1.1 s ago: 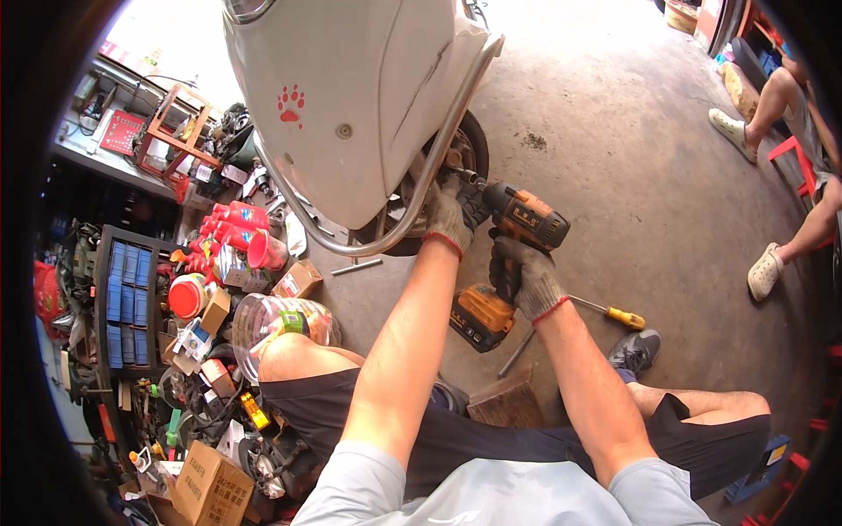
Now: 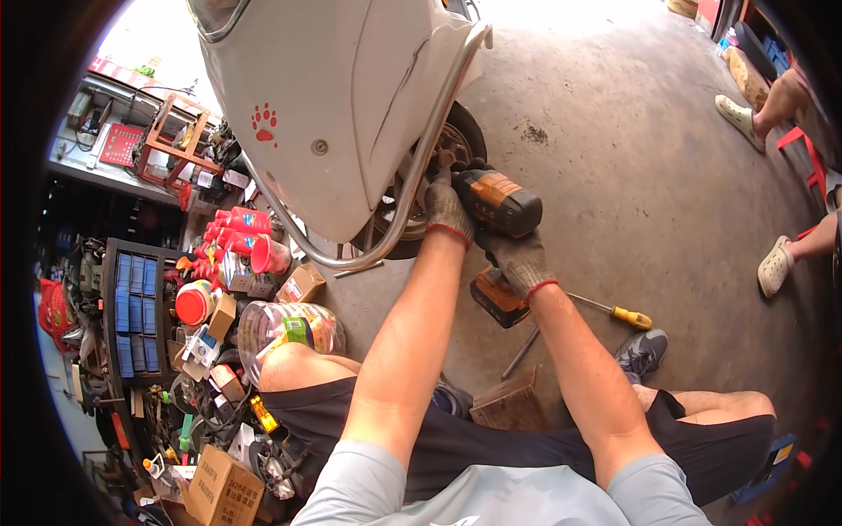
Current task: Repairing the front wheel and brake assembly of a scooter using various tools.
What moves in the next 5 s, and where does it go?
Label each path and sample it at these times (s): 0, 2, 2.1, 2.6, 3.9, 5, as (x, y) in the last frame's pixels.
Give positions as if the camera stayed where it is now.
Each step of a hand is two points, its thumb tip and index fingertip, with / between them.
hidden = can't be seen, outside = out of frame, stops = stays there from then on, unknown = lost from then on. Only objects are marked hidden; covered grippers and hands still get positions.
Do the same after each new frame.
orange and black cordless impact wrench: (501, 243) (513, 249) (517, 246) (513, 248) (589, 280) (639, 256)
left hand: (438, 161)/(466, 162) (464, 179)/(481, 177) (462, 178)/(482, 176) (456, 178)/(477, 175) (500, 209)/(515, 213) (493, 298)/(493, 297)
right hand: (477, 229)/(483, 222) (494, 241)/(500, 231) (496, 243)/(501, 232) (492, 239)/(497, 236) (584, 267)/(576, 261) (644, 234)/(641, 237)

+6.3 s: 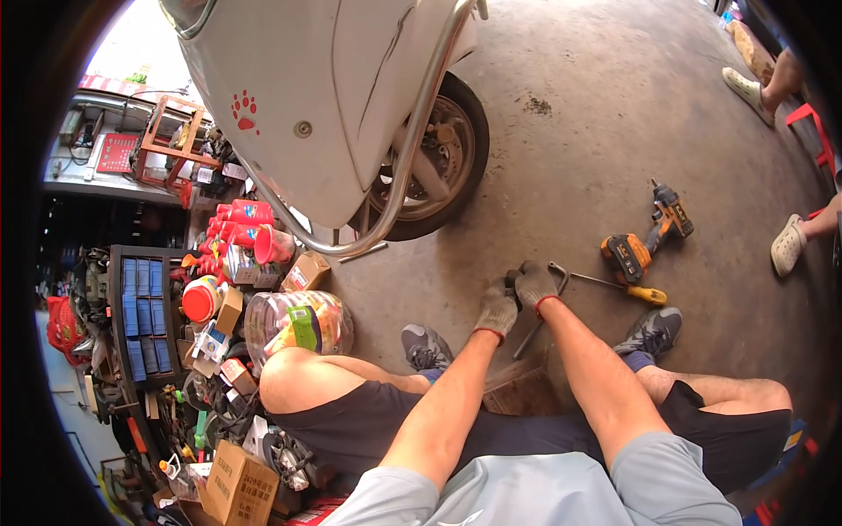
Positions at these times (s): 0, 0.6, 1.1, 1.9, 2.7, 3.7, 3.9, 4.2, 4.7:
yellow-handled screwdriver: (629, 289) (629, 289) (629, 289) (629, 289) (624, 286) (588, 163) (541, 167) (488, 172) (483, 156)
left hand: (511, 291)/(515, 282) (495, 303)/(497, 301) (494, 301)/(491, 298) (500, 297)/(497, 293) (381, 167)/(380, 172) (414, 137)/(388, 110) unknown
right hand: (510, 271)/(519, 275) (525, 248)/(529, 247) (450, 152)/(455, 171) (535, 274)/(544, 269) (595, 290)/(598, 289) (496, 234)/(486, 219) (473, 209)/(463, 208) (436, 195)/(427, 201) (431, 199)/(424, 196)

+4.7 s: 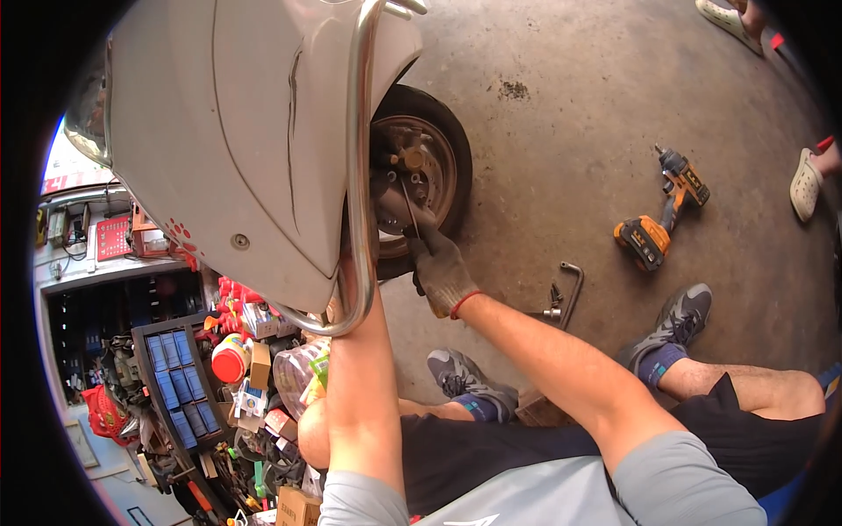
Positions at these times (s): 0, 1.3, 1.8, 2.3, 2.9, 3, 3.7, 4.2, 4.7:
yellow-handled screwdriver: (418, 239) (436, 229) (418, 249) (411, 249) (411, 246) (410, 253) (421, 241) (542, 216) hidden
right hand: (409, 238)/(402, 234) (418, 209)/(415, 229) (408, 224)/(403, 241) (403, 226)/(402, 235) (401, 223)/(397, 234) (399, 227)/(392, 245) (406, 222)/(402, 230) (532, 219)/(539, 217) (429, 129)/(440, 132)

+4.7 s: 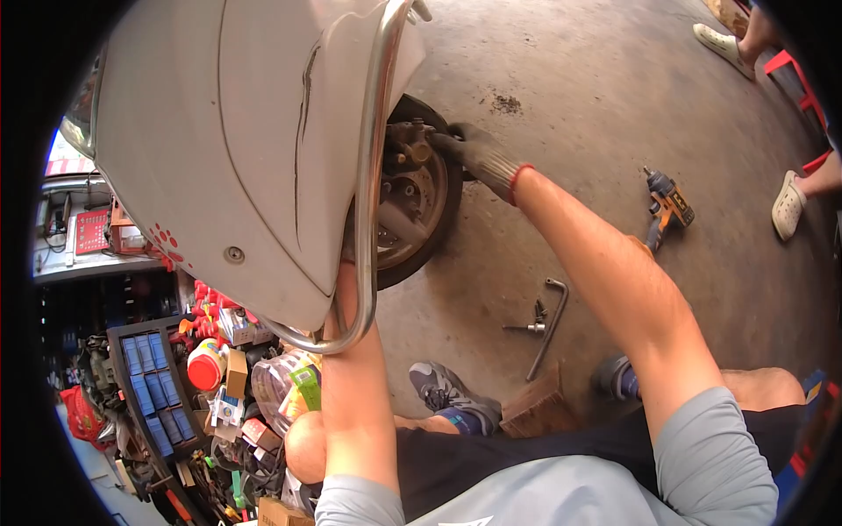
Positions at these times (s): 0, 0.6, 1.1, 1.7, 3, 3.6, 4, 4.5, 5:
brass-colored brake caliper: (414, 147) (404, 133) (407, 126) (422, 169) (424, 207) (419, 186) (406, 202) (397, 218) (370, 211)
right hand: (437, 137)/(445, 140) (402, 138)/(403, 121) (412, 126)/(423, 111) (398, 138)/(383, 154) (531, 235)/(521, 241) (536, 251)/(530, 257) (544, 255)/(541, 260) (557, 247)/(557, 253) (569, 243)/(571, 247)

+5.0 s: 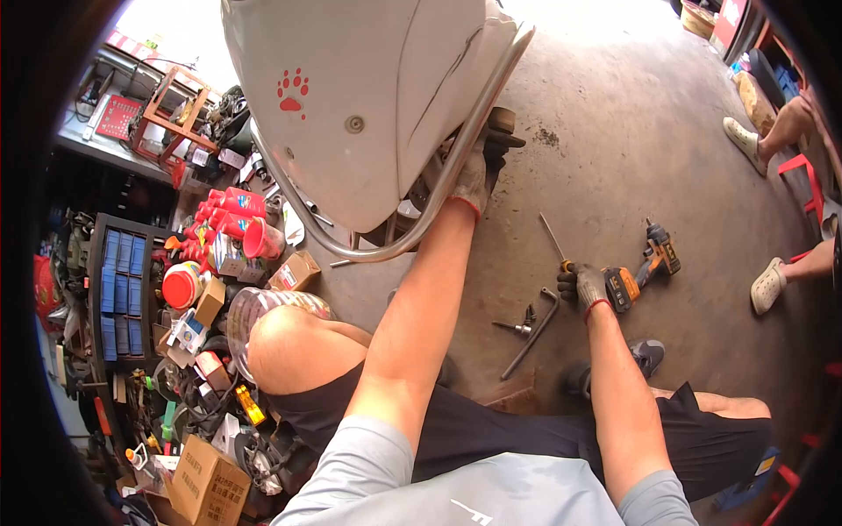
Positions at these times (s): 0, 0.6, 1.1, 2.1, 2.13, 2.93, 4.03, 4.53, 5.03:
yellow-handled screwdriver: (566, 262) (566, 262) (571, 260) (573, 277) (573, 277) hidden (565, 265) (573, 236) (622, 207)
brass-colored brake caliper: (500, 126) (495, 134) (497, 134) (496, 141) (496, 141) (486, 142) (484, 139) (502, 130) (500, 132)
left hand: (482, 116)/(484, 115) (461, 122)/(474, 117) (442, 116)/(467, 113) (463, 131)/(468, 124) (464, 131)/(465, 123) (445, 127)/(463, 114) (454, 145)/(467, 121) (447, 117)/(486, 110) (461, 114)/(482, 108)
right hand: (570, 265)/(571, 269) (569, 262)/(572, 266) (566, 259)/(565, 261) (531, 187)/(530, 174) (539, 191)/(538, 180) (477, 146)/(478, 139) (570, 273)/(573, 269) (571, 249)/(571, 245) (643, 243)/(633, 205)

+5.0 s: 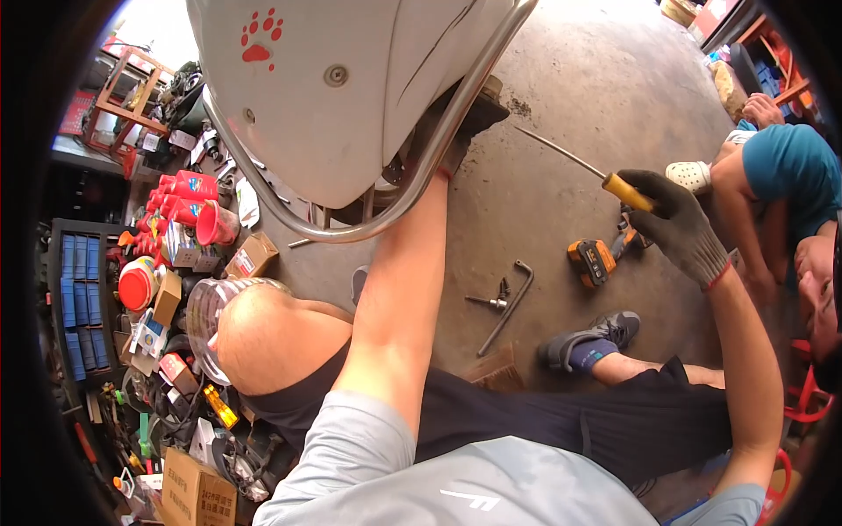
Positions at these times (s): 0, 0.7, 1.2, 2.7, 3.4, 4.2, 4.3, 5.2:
yellow-handled screwdriver: (609, 181) (576, 176) (544, 192) (526, 199) (515, 203) (531, 191) (528, 191) (509, 205)
brass-colored brake caliper: (488, 97) (489, 101) hidden (462, 111) (461, 113) (460, 108) (459, 108) (467, 111)
right hand: (635, 219)/(623, 181) (605, 211)/(596, 172) (573, 220)/(550, 201) (547, 217)/(522, 210) (530, 230)/(518, 216) (556, 211)/(531, 206) (558, 210)/(529, 211) (516, 232)/(518, 236)

